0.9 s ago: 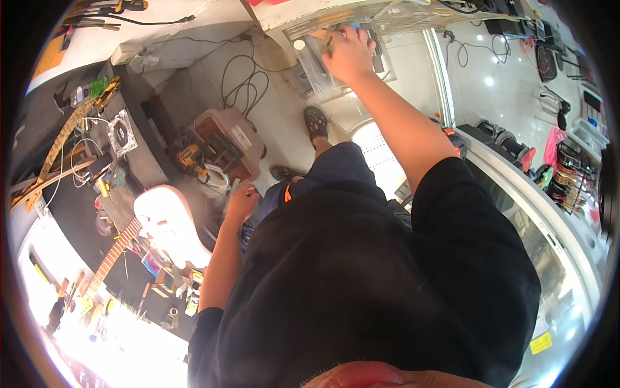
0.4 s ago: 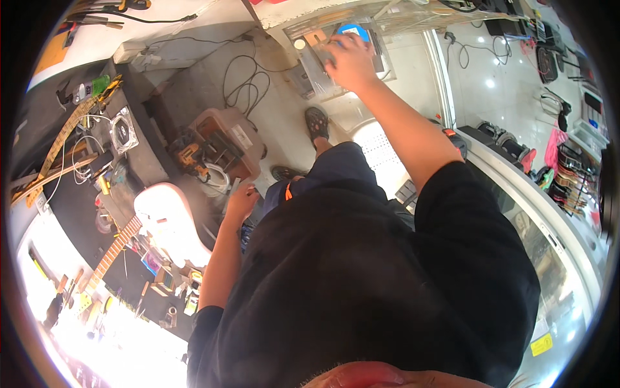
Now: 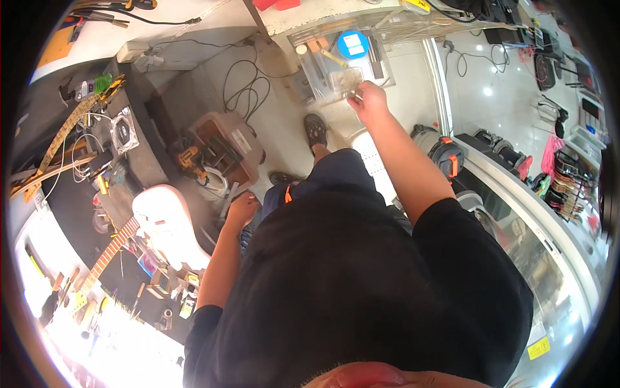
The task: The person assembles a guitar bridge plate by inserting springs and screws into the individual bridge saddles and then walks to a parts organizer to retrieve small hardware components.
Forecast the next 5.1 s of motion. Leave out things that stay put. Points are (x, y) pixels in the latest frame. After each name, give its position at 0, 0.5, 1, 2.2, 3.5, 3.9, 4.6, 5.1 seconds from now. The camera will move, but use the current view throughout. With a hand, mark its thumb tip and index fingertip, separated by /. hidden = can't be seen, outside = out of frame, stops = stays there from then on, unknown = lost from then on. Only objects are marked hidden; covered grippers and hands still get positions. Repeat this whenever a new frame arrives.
clear plastic drawer with blue-lidded tin: (341, 64) (327, 48) (341, 55) hidden hidden hidden hidden hidden
clear plastic drawer with rotary tool accessories: hidden hidden hidden (340, 55) (347, 73) stops
gray sandpaper sheet: hidden hidden hidden (311, 54) (311, 54) (311, 54) (320, 49) (329, 42)
right hand: (358, 84)/(357, 83) (345, 51)/(342, 51) (352, 66)/(351, 70) (352, 67)/(351, 77) (363, 103)/(358, 111) (316, 85)/(319, 72) (327, 61)/(322, 47) (318, 67)/(317, 56)

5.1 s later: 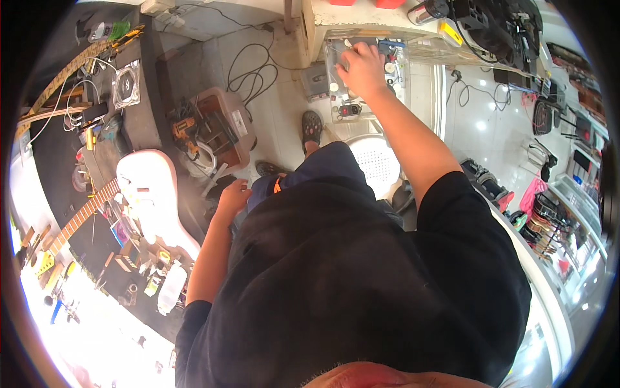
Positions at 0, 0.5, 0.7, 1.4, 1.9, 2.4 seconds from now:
right hand: (340, 67)/(341, 56) (339, 63)/(335, 45) (340, 64)/(337, 47) (356, 69)/(361, 71) (372, 75)/(381, 81) (348, 72)/(349, 67)

